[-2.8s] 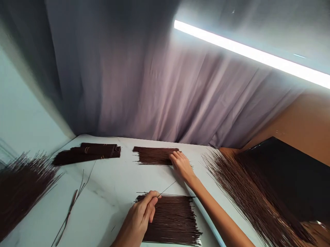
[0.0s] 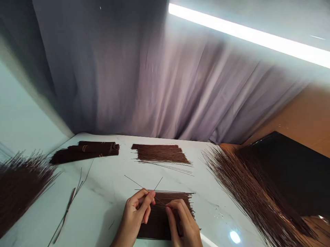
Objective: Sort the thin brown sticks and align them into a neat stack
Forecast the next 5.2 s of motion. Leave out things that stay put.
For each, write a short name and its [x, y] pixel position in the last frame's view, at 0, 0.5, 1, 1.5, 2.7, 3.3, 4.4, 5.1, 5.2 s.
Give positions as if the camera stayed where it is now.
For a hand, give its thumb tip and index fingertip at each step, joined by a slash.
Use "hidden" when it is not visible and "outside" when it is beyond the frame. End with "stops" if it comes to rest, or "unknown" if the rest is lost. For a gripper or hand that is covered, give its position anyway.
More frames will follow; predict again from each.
thin brown stick: [157, 185] [156, 186] [161, 205] [162, 203] [167, 212] [165, 206] [157, 184] [159, 195] hidden
thin brown stick: [144, 188] [143, 188] [148, 189] [152, 188] [142, 190] [145, 193] [172, 187] [160, 187] hidden
left hand: [155, 190]/[153, 206] [154, 190]/[155, 204] [163, 205]/[160, 227] [164, 206]/[159, 227] [163, 202]/[161, 211] [162, 205]/[157, 213] [160, 197]/[157, 207] [159, 197]/[160, 205] [161, 200]/[162, 200]
right hand: [171, 209]/[166, 211] [169, 210]/[164, 212] [177, 208]/[171, 213] [171, 200]/[169, 207] [176, 210]/[177, 218] [179, 195]/[176, 200] [168, 211]/[165, 219] [159, 222]/[161, 237] [181, 210]/[180, 223]

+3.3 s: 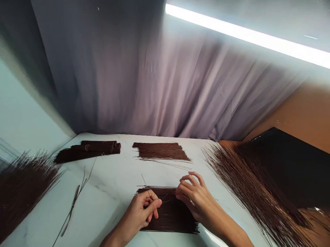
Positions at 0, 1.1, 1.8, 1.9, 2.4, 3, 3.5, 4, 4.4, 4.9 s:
thin brown stick: [166, 200] [158, 180] [160, 190] hidden hidden hidden hidden hidden hidden hidden
thin brown stick: [147, 188] [173, 182] [161, 182] hidden hidden hidden hidden hidden hidden hidden
thin brown stick: hidden hidden hidden hidden hidden hidden [169, 185] [162, 181] [158, 181] [157, 182]
thin brown stick: hidden hidden hidden hidden hidden [163, 163] [163, 162] [151, 178] [147, 180] [147, 181]
left hand: [163, 199]/[159, 207] [161, 191]/[158, 201] [160, 192]/[161, 199] [162, 195]/[163, 195] [158, 199]/[164, 203] [154, 195]/[163, 195] [154, 194]/[162, 200] [159, 192]/[161, 194] [157, 186]/[158, 196] [156, 184]/[155, 195]
right hand: [179, 190]/[177, 194] [169, 204]/[167, 213] [161, 214]/[163, 228] [181, 203]/[181, 216] [228, 182]/[228, 179] [185, 167]/[183, 170] [186, 164]/[184, 167] [180, 199]/[176, 203] [177, 203]/[170, 203] [175, 206]/[170, 207]

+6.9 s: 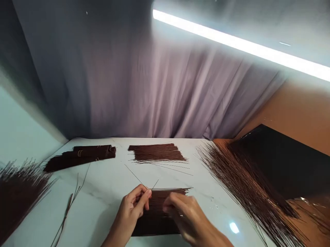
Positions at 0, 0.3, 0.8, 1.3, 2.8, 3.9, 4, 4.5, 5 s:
thin brown stick: [154, 187] [163, 197] [158, 192] [162, 192] [162, 180] [186, 189] [186, 189] [181, 185] hidden
thin brown stick: [142, 183] [149, 189] [141, 185] [139, 189] [168, 186] [190, 188] [190, 187] [186, 185] hidden
left hand: [154, 191]/[152, 205] [164, 205]/[160, 219] [153, 191]/[156, 205] [155, 192]/[152, 203] [155, 194]/[151, 205] [165, 208]/[162, 219] [166, 208]/[163, 218] [164, 208]/[161, 217] [160, 204]/[162, 202]
right hand: [168, 202]/[168, 211] [168, 189]/[167, 196] [168, 192]/[170, 200] [172, 180]/[174, 184] [184, 190]/[181, 191] [190, 188]/[184, 196] [189, 188]/[184, 196] [179, 204]/[170, 200] [188, 211]/[188, 219]

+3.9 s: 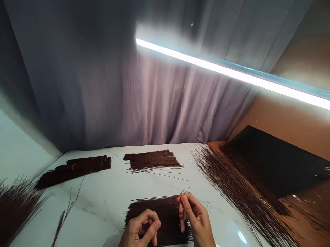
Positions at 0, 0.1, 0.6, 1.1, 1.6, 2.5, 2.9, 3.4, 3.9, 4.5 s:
thin brown stick: hidden hidden hidden hidden hidden [173, 179] [171, 178] [173, 180] [172, 180] [154, 193]
left hand: [159, 218]/[157, 230] [160, 218]/[158, 230] [158, 217]/[155, 228] [154, 214]/[157, 212] [147, 209]/[153, 215] [151, 209]/[154, 214] [154, 212]/[158, 215] [153, 214]/[158, 221] [152, 213]/[158, 216] [148, 205]/[153, 214]
right hand: [182, 195]/[178, 204] [181, 195]/[178, 204] [173, 212]/[165, 209] [182, 219]/[184, 228] [224, 180]/[235, 186] [189, 183]/[190, 189] [185, 185]/[186, 188] [186, 187]/[187, 191] [187, 189]/[188, 193] [179, 206]/[180, 212]

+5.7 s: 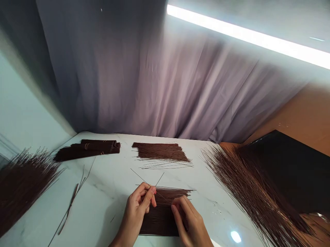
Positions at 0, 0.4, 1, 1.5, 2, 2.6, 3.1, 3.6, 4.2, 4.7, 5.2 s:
thin brown stick: [150, 185] [150, 187] [148, 187] [152, 187] [152, 186] [151, 188] [149, 192] [159, 198] [158, 203] [147, 198] [148, 196]
thin brown stick: [157, 183] [159, 185] [157, 184] [165, 191] [163, 202] [166, 210] [168, 213] [182, 208] [180, 210] [176, 216] [177, 200]
left hand: [156, 186]/[156, 196] [157, 189]/[158, 199] [155, 187]/[156, 197] [162, 194]/[161, 209] [159, 191]/[158, 207] [159, 198]/[157, 214] [160, 199]/[159, 215] [170, 214]/[172, 222] [171, 211]/[168, 217] [165, 204]/[161, 213] [165, 201]/[160, 211]
right hand: [175, 207]/[172, 211] [177, 203]/[174, 210] [175, 207]/[173, 215] [178, 219]/[174, 229] [177, 211]/[172, 219] [176, 221]/[172, 227] [180, 216]/[177, 222] [175, 206]/[173, 220] [174, 212]/[170, 222] [191, 216]/[188, 221] [192, 191]/[191, 197]

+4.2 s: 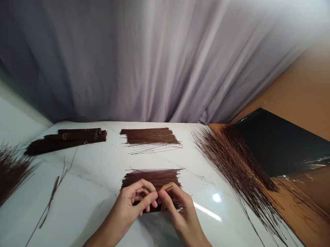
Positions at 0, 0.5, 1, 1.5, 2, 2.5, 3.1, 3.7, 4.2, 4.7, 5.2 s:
thin brown stick: [145, 185] [134, 182] [135, 180] hidden hidden hidden [159, 164] hidden hidden hidden hidden
thin brown stick: [168, 189] [164, 194] [165, 180] [166, 179] [167, 177] [168, 175] [177, 168] hidden hidden hidden hidden
thin brown stick: hidden hidden hidden hidden hidden hidden hidden hidden hidden [149, 153] [159, 166]
left hand: [158, 192]/[156, 197] [153, 186]/[149, 194] [153, 183]/[149, 192] [153, 184]/[147, 192] [150, 181]/[145, 191] [151, 183]/[148, 192] [151, 180]/[151, 189] [152, 212]/[157, 193] [153, 206]/[159, 194] [156, 220]/[159, 194] [152, 195]/[155, 200]
right hand: [161, 191]/[158, 201] [178, 193]/[176, 197] [180, 171]/[178, 175] [142, 177]/[141, 172] [173, 162]/[168, 150] [180, 160]/[176, 167] [154, 182]/[151, 183] [236, 148]/[240, 157] [180, 155]/[178, 152] [167, 152]/[165, 155] [184, 171]/[183, 179]

